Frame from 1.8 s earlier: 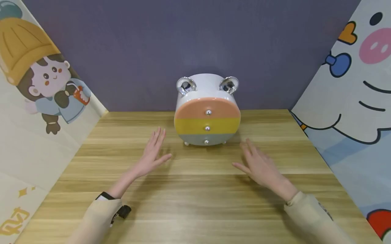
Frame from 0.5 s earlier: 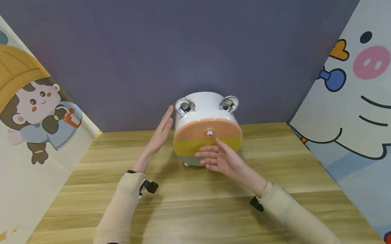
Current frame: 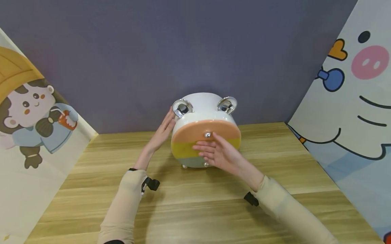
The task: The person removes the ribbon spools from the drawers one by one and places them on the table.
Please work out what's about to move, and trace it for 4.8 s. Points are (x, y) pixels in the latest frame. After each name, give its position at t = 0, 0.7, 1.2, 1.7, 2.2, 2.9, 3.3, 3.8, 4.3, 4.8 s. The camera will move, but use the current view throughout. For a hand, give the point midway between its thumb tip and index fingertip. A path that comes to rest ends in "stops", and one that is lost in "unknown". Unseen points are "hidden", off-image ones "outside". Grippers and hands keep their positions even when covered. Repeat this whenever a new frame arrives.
orange drawer with silver knob: (206, 131) (206, 131) (206, 131) (206, 134) (207, 137) (208, 141) (209, 145) (209, 149) (209, 153) (210, 156)
white ribbon spool with round cutouts: hidden hidden hidden hidden (202, 124) (203, 127) (204, 129) (205, 134) (205, 137) (206, 139)
right hand: (207, 138) (208, 133) (209, 132) (210, 135) (210, 139) (211, 144) (211, 147) (212, 153) (213, 159) (213, 163)

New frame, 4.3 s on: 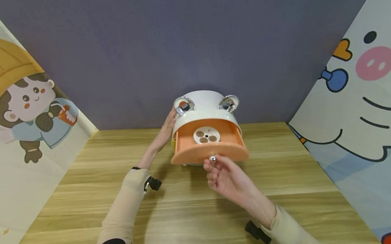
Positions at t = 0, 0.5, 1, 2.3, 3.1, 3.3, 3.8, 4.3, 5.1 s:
white ribbon spool with round cutouts: (206, 136) (207, 138) (207, 138) (207, 138) (207, 138) (207, 140) (207, 136) (210, 134) (215, 134)
right hand: (214, 158) (214, 162) (213, 168) (211, 138) (207, 139) (207, 140) (209, 137) (213, 136) (218, 137)

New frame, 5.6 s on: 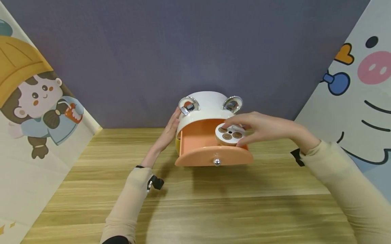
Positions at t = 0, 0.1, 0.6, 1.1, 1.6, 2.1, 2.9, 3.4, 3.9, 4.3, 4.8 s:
white ribbon spool with round cutouts: (230, 134) (232, 133) (243, 133) (253, 136) (264, 141) (271, 147) (267, 163) (264, 173) (262, 175) stops
right hand: (231, 138) (233, 139) (243, 138) (253, 140) (265, 144) (271, 149) (266, 166) (264, 175) (262, 178) (261, 181) (261, 182)

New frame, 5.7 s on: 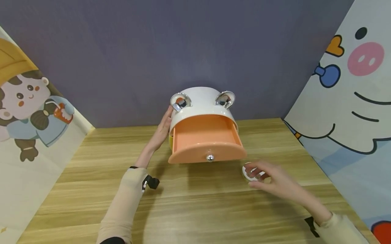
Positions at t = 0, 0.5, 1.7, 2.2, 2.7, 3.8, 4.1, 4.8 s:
orange drawer with silver knob: (208, 150) (208, 150) (208, 150) (208, 149) (206, 144) (205, 127) stops
right hand: (248, 178) (234, 182) (207, 167) (207, 163) (205, 154) (203, 134) (202, 133) (202, 131)

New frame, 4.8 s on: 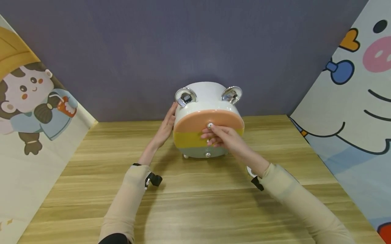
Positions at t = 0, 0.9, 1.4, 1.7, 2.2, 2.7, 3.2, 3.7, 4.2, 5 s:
yellow drawer with silver knob: (208, 140) (208, 140) (208, 140) (209, 140) (209, 139) (209, 140) (209, 142) (209, 144) (210, 148) (211, 153)
right hand: (208, 129) (210, 138) (210, 147) (208, 144) (206, 143) (207, 145) (208, 146) (209, 149) (210, 154) (210, 160)

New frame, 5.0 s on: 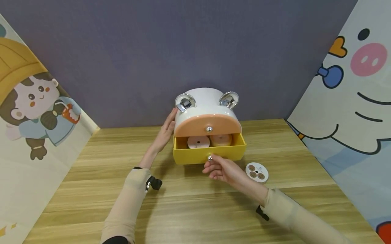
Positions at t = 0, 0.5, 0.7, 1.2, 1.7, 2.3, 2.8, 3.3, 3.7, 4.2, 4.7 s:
yellow drawer with silver knob: (210, 155) (210, 159) (210, 160) (210, 163) (211, 167) (212, 169) stops
right hand: (209, 161) (210, 167) (210, 169) (210, 172) (211, 175) (211, 179) (212, 181) (211, 183) (213, 188) (203, 156) (201, 158)

